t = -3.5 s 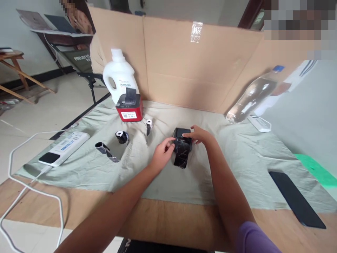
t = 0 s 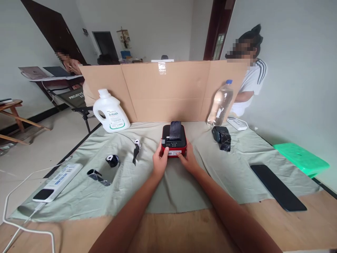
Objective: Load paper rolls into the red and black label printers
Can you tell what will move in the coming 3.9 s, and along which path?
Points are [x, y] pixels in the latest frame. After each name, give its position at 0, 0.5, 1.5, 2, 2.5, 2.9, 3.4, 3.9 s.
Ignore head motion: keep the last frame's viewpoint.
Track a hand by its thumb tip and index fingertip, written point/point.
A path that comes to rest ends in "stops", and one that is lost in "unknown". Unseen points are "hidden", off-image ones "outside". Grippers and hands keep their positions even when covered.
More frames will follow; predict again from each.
thick black paper roll: hidden hidden hidden hidden hidden [172, 135] [158, 125] [128, 134]

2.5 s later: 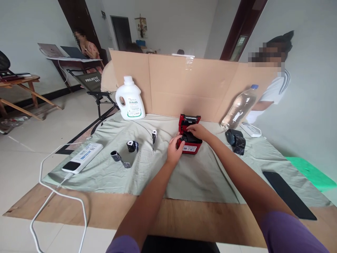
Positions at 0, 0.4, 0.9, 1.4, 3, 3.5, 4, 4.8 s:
thin white-cored roll with black paper: [154, 135] [154, 135] [154, 135] [154, 135] [173, 125] [186, 132] [184, 134] [194, 130]
thick black paper roll: hidden [188, 132] [181, 120] [149, 124] [143, 135] stops
right hand: [191, 131]/[186, 131] [186, 137]/[185, 136] [179, 119]/[177, 115] [147, 122]/[148, 121] [178, 129]/[179, 123] [192, 132]/[187, 128] [190, 130]/[185, 128] [197, 130]/[194, 128]

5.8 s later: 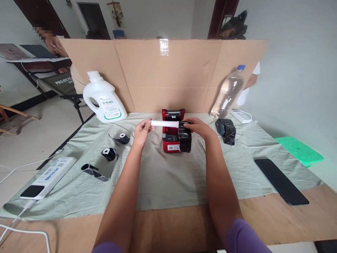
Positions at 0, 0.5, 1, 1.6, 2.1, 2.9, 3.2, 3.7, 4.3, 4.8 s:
thin white-cored roll with black paper: [178, 125] [178, 127] [165, 130] [166, 131] [177, 130] [173, 134] [173, 135] hidden hidden hidden
left hand: [152, 121]/[153, 120] [153, 121]/[155, 125] [152, 114]/[162, 120] [152, 115]/[166, 118] [149, 114]/[157, 118] [174, 139]/[180, 138] [175, 139]/[182, 139] [167, 126]/[168, 120] [165, 133]/[166, 125] [165, 132]/[166, 126]
right hand: [184, 126]/[181, 124] [184, 125]/[181, 123] [167, 129]/[161, 126] [166, 131]/[161, 125] [177, 127]/[176, 123] [181, 117]/[181, 120] [183, 112]/[183, 112] [185, 130]/[185, 122] [185, 130]/[186, 122] [185, 130]/[183, 123]

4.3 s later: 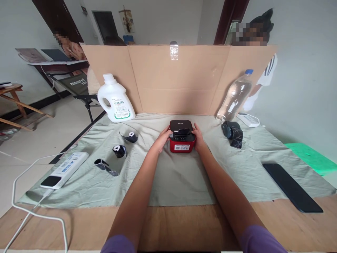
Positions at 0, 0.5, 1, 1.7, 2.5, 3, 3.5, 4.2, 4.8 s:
red label printer: [182, 136] [182, 136] [182, 137] [182, 136] [174, 130] [124, 123] stops
black label printer: [231, 131] [231, 131] [231, 131] [231, 131] [231, 131] [231, 131] [231, 131] [232, 131] [180, 143]
thick black paper roll: [132, 136] [132, 136] [132, 136] [135, 141] stops
left hand: [172, 133]/[173, 126] [172, 131]/[173, 126] [164, 128]/[163, 125] [137, 143]/[137, 135] [167, 123]/[167, 127] unknown
right hand: [192, 131]/[193, 123] [192, 131]/[189, 124] [192, 132]/[190, 126] [192, 131]/[190, 125] [174, 141]/[178, 129] [124, 129]/[128, 119] [134, 129]/[137, 121] [225, 131]/[236, 125] [173, 144]/[186, 130]

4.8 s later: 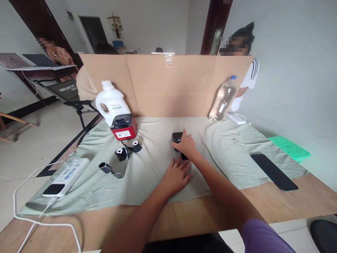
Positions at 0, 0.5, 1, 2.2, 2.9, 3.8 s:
left hand: [191, 175]/[192, 164] [175, 157]/[174, 165] [174, 142]/[172, 143] [174, 140]/[172, 141] [171, 135]/[171, 132] [179, 137]/[181, 135]
right hand: [173, 144]/[184, 130] [187, 131]/[186, 130] stops

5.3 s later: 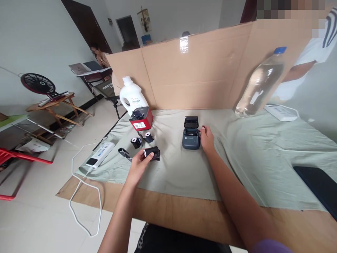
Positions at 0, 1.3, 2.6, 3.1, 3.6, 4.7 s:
black paper roll with long tail: [152, 153] [157, 145] stops
small hollow black paper roll: [123, 153] [124, 150] [191, 132] [191, 132] hidden hidden
left hand: [154, 153]/[152, 153] [127, 152]/[125, 150] [189, 131]/[189, 128] [193, 147]/[194, 140] [193, 146]/[195, 143] [196, 146]/[187, 128]
right hand: [202, 127]/[201, 126] [202, 127]/[201, 127] [202, 128]/[200, 127] [199, 124]/[200, 119] [193, 133]/[192, 126] [201, 122]/[196, 127]

